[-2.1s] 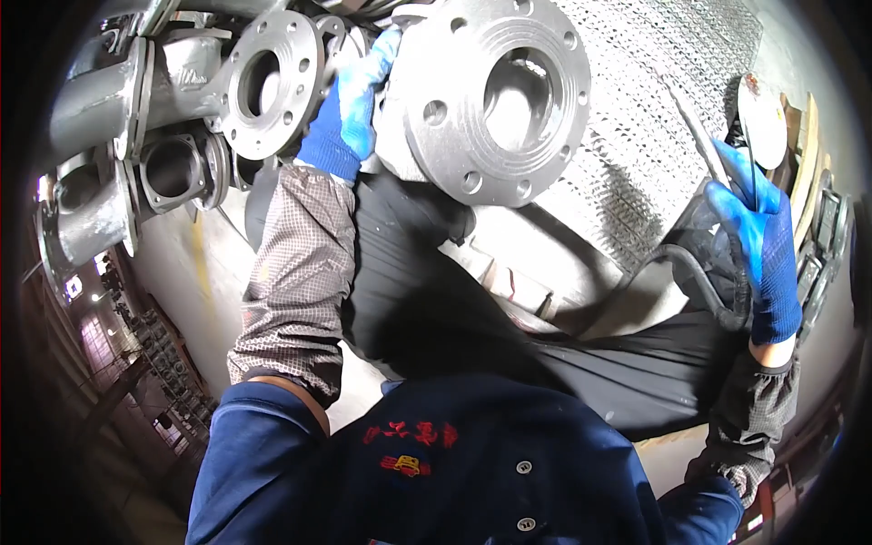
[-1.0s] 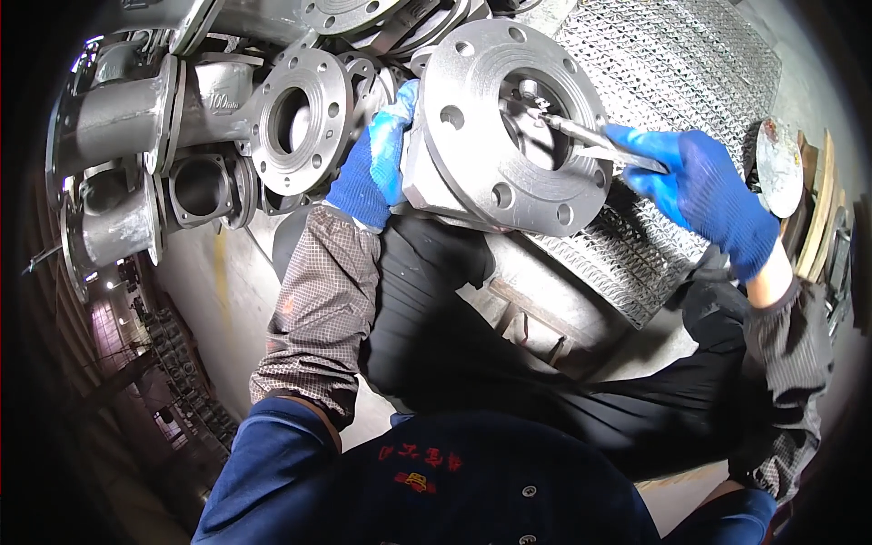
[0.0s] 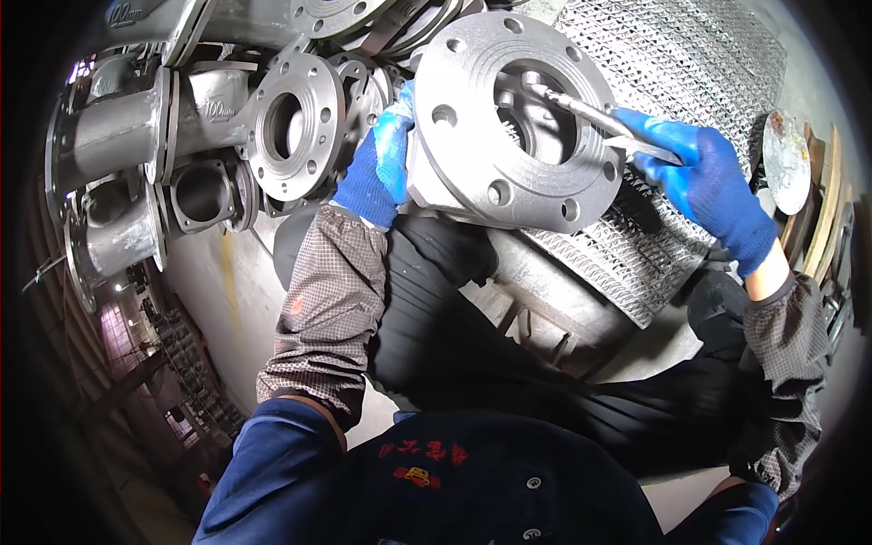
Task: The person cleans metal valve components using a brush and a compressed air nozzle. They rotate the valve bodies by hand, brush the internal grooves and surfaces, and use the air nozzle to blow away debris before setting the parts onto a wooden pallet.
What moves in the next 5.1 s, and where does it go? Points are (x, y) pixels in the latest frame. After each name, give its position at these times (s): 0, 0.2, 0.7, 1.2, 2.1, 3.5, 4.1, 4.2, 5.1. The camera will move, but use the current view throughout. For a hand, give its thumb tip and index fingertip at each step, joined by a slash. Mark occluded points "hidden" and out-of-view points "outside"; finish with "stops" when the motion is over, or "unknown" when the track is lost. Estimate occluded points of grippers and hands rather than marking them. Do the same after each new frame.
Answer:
gray flanged valve body: (514, 123) (516, 125) (527, 157) (537, 172) (610, 244) (600, 236) (600, 236) (600, 236) (627, 235)
pneumatic pencil grinder with hose: (599, 120) (671, 125) (730, 185) (712, 187) (736, 240) (663, 416) (650, 463) (660, 435) (757, 221)
thin dark metal file: (647, 150) (717, 160) (765, 226) (767, 189) (781, 224) hidden (700, 403) (701, 388) hidden
left hand: (418, 98)/(443, 86) (428, 115)/(450, 101) (440, 103)/(464, 92) (446, 113)/(462, 94) (624, 199)/(626, 148) (555, 342)/(570, 332) (690, 379)/(689, 381) (704, 358)/(698, 359) (620, 209)/(594, 148)
right hand: (649, 161)/(621, 119) (699, 164)/(682, 111) (755, 234)/(752, 192) (731, 201)/(716, 177) (746, 220)/(729, 194) (671, 355)/(653, 324) (672, 402)/(639, 387) (666, 377)/(651, 367) (715, 190)/(714, 177)

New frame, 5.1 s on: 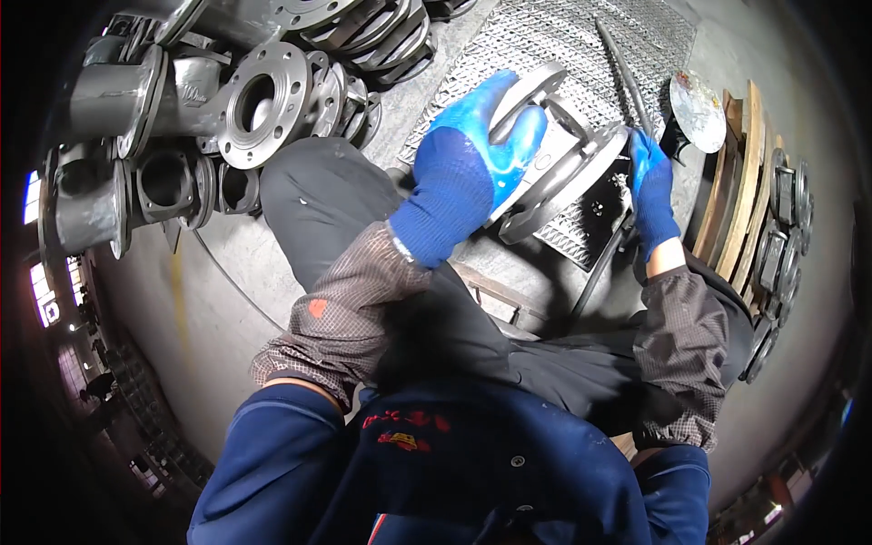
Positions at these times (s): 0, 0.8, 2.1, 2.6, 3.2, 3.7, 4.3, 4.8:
gray flanged valve body: (552, 150) (515, 140) (548, 167) (498, 134) (488, 141) (483, 148) (493, 144) (498, 114)
thin dark metal file: hidden hidden (570, 262) (585, 133) (568, 148) (563, 150) (574, 146) (578, 107)
left hand: (538, 114)/(513, 85) (508, 82)/(506, 49) (530, 137)/(528, 93) (455, 106)/(471, 77) (420, 106)/(469, 110) (415, 97)/(471, 107) (447, 58)/(497, 73) (445, 23)/(469, 27)
right hand: (632, 135)/(631, 128) (631, 141)/(612, 141) (589, 159)/(593, 127) (565, 118)/(546, 123) (557, 135)/(544, 128) (554, 130)/(537, 150) (559, 140)/(546, 100) (553, 92)/(553, 73)

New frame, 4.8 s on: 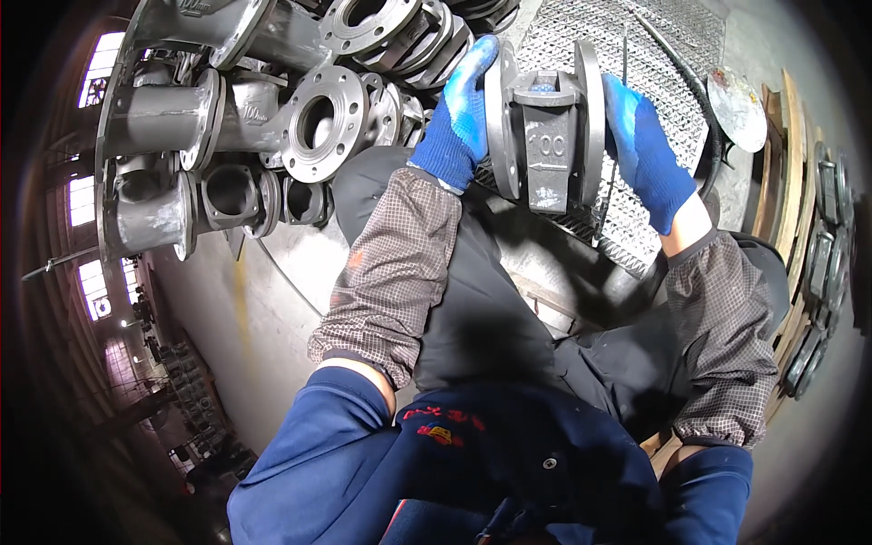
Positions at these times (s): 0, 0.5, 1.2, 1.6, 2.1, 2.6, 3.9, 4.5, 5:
gray flanged valve body: (545, 127) (552, 114) (566, 156) (565, 147) (561, 134) (584, 113) (587, 132) (597, 143) (587, 146)
thin dark metal file: (620, 116) (630, 118) (641, 139) (638, 115) (633, 102) (658, 110) (658, 102) hidden hidden
left hand: (486, 43)/(509, 44) (501, 82)/(516, 78) (533, 98)/(543, 87) (517, 80)/(526, 66) (498, 54)/(515, 52) (519, 41)/(533, 27) (531, 75)/(527, 46) (640, 125)/(609, 65) (589, 226)/(641, 179)
right hand: (594, 103)/(593, 83) (613, 108)/(603, 101) (624, 125)/(598, 126) (614, 123)/(598, 115) (617, 93)/(591, 98) (638, 110)/(616, 108) (620, 116)/(614, 102) (667, 142)/(664, 124) (673, 134)/(666, 134)

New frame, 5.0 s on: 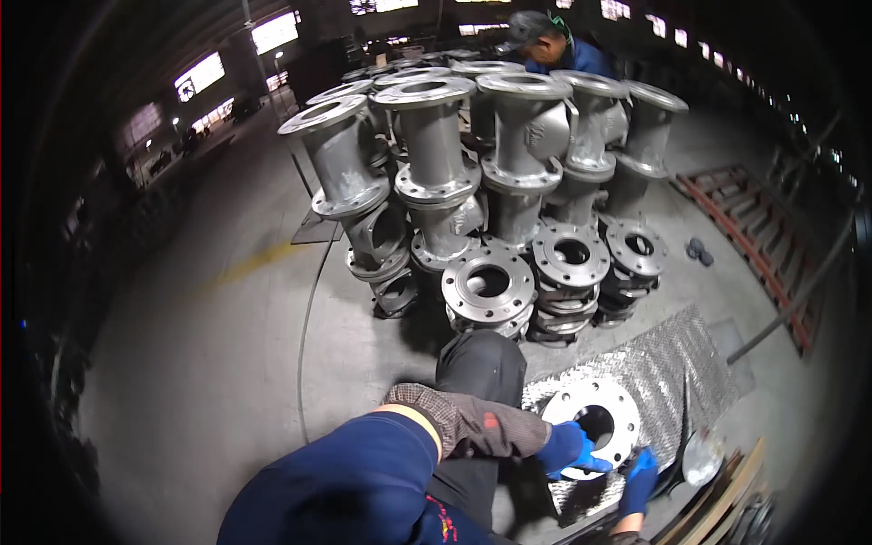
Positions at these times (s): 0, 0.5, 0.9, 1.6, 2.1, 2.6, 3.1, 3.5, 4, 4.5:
gray flanged valve body: (590, 429) (582, 423) (562, 406) (573, 421) (573, 433) (593, 424) (609, 422) (613, 419) (615, 413) (587, 431)
thin dark metal file: hidden hidden hidden hidden (620, 452) (641, 441) (662, 430) (673, 419) (648, 436) (632, 441)
left hand: (557, 472)/(610, 462) (578, 389)/(564, 382) (573, 365)/(559, 364) (604, 448)/(588, 439) (549, 390)/(559, 397) (597, 394)/(600, 389) (626, 386)/(625, 394) (624, 373)/(634, 363) (620, 382)/(625, 360) (598, 378)/(604, 395)
right hand: (643, 452)/(638, 450) (629, 441)/(623, 447) (609, 420)/(603, 424) (599, 438)/(590, 436) (603, 446)/(598, 437) (623, 437)/(612, 431) (645, 430)/(633, 426) (635, 426)/(644, 417) (639, 434)/(628, 425) (630, 432)/(610, 430)

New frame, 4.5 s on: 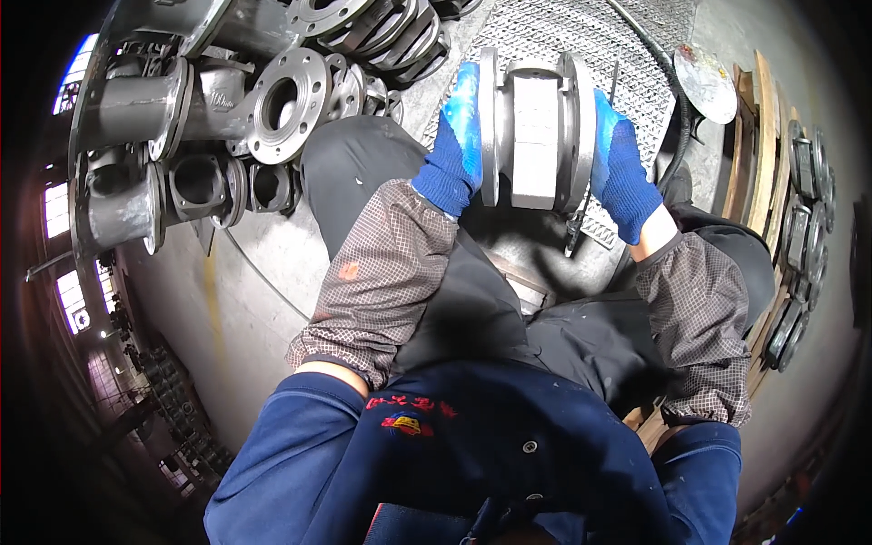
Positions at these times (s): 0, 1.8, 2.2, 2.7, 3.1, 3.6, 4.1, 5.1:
gray flanged valve body: (535, 132) (569, 75) (552, 63) (552, 131) (556, 120) (543, 105) (534, 98) (528, 95)
pneumatic pencil grinder with hose: (650, 44) (650, 44) (650, 44) (650, 44) (650, 44) (650, 44) (654, 43) (683, 58)
thin dark metal file: (609, 106) (647, 50) (625, 71) (627, 112) (627, 89) (626, 55) (654, 61) (728, 84)
left hand: (480, 63)/(515, 74) (553, 24)/outside (506, 8)/(510, 9) (533, 95)/(532, 52) (548, 74)/(524, 47) (540, 52)/(491, 33) (498, 50)/(515, 43) (472, 35)/(478, 10)
right hand: (596, 97)/(568, 109) (602, 70)/(606, 43) (610, 62)/(587, 63) (580, 136)/(577, 118) (595, 121)/(593, 91) (584, 106)/(591, 66) (653, 56)/(641, 64) (670, 84)/(657, 92)

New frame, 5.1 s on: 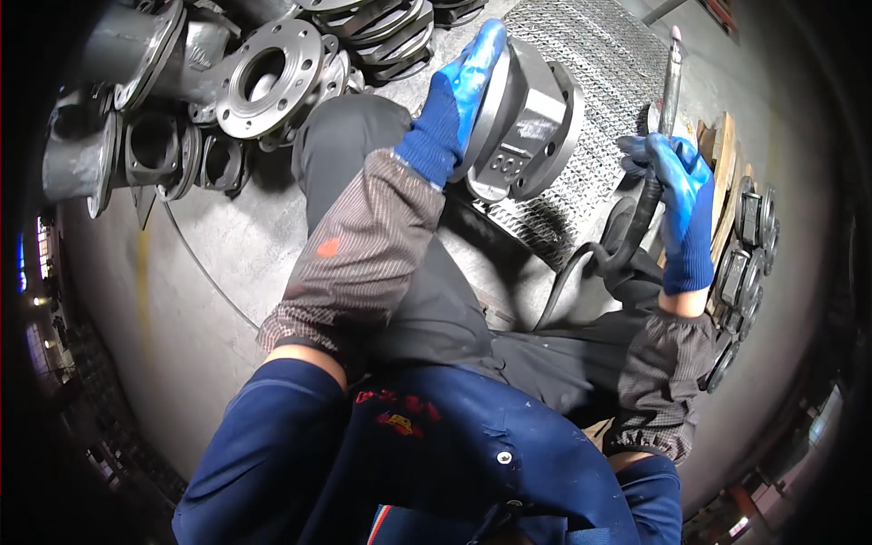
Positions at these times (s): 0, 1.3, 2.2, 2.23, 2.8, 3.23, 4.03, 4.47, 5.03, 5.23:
gray flanged valve body: (522, 120) (519, 126) (518, 125) (517, 125) (530, 114) (538, 103) (549, 108) (547, 136) (568, 150) (568, 150)
pneumatic pencil grinder with hose: (669, 116) (604, 190) (549, 194) (548, 192) (656, 194) (583, 182) (671, 159) (699, 187) (557, 230) (528, 213)
thin dark metal file: (706, 147) hidden (584, 193) (586, 193) (693, 213) (618, 193) (708, 182) (729, 214) (597, 247) (556, 250)
left hand: (491, 52)/(495, 29) (512, 79)/(504, 42) (510, 85)/(498, 45) (511, 82)/(501, 45) (534, 43)/(514, 26) (530, 36)/(483, 20) (580, 56)/(514, 19) (581, 200)/(612, 165) (577, 211)/(590, 215) (556, 199)/(569, 221)
right hand: (654, 137)/(639, 141) (596, 199)/(546, 192) (550, 176)/(508, 186) (550, 179)/(511, 187) (665, 199)/(629, 190) (587, 191)/(555, 201) (678, 173)/(646, 167) (706, 203)/(665, 196) (573, 256)/(542, 279) (534, 259)/(526, 253)

